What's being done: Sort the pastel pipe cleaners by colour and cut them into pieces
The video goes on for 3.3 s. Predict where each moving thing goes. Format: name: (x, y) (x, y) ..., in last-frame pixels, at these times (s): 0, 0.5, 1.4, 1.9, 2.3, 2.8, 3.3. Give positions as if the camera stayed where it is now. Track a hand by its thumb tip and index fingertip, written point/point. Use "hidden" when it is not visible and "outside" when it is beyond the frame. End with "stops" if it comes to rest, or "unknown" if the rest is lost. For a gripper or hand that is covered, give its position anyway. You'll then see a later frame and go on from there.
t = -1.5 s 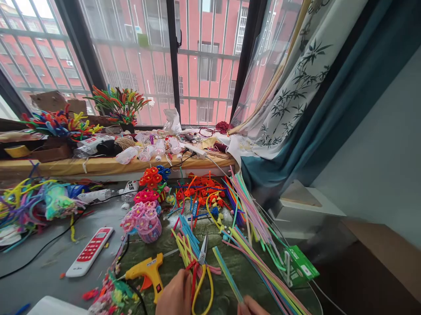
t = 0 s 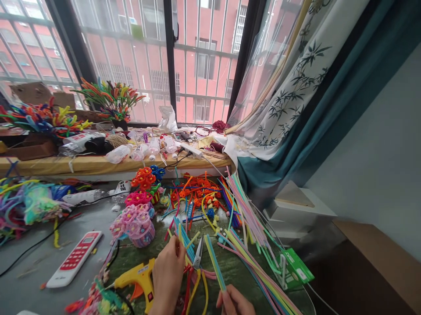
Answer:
short yellow pipe cleaner piece: (180, 236) (191, 258) (197, 255) (198, 256) (198, 258) (192, 232) (187, 223)
left hand: (180, 246)/(181, 251) (175, 240)/(174, 244) (204, 252)/(201, 261) (205, 256)/(201, 264) (208, 255)/(202, 269) (207, 234)/(198, 248) (201, 225)/(193, 237)

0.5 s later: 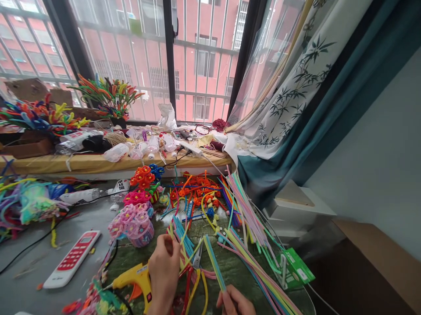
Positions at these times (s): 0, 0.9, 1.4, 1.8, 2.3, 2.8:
short yellow pipe cleaner piece: (191, 258) (196, 256) (198, 257) (198, 259) (192, 233) (186, 223)
left hand: (174, 240)/(173, 244) (204, 253)/(200, 261) (205, 257)/(201, 265) (208, 256)/(201, 270) (207, 235)/(198, 248) (200, 226)/(193, 238)

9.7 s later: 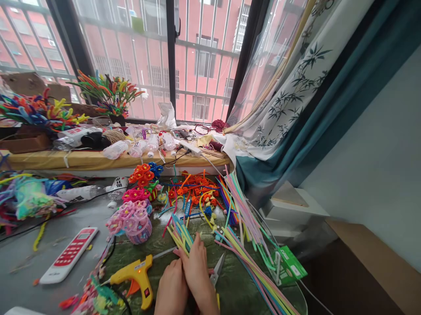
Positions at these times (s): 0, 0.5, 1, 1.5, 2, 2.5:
bunch of short pastel pipe cleaner pieces: (183, 238) (193, 239) (204, 236) (196, 240) (200, 234) (197, 237)
left hand: (181, 269)/(188, 265) (193, 271)/(202, 259) (188, 258)/(192, 258) (190, 254)/(186, 247) (186, 252)/(181, 245) (182, 248)/(178, 246)
right hand: (184, 250)/(198, 234) (191, 248)/(193, 238) (197, 244)/(197, 239) (195, 252)/(194, 242) (197, 244)/(199, 234) (202, 248)/(203, 233)

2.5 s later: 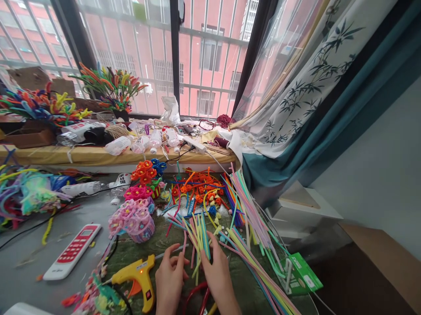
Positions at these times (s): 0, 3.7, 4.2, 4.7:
hot pink pipe cleaner: hidden hidden (217, 230) (223, 280)
right hand: (205, 250)/(207, 234) (163, 212)/(162, 217) (238, 249)/(245, 255) outside/(256, 309)

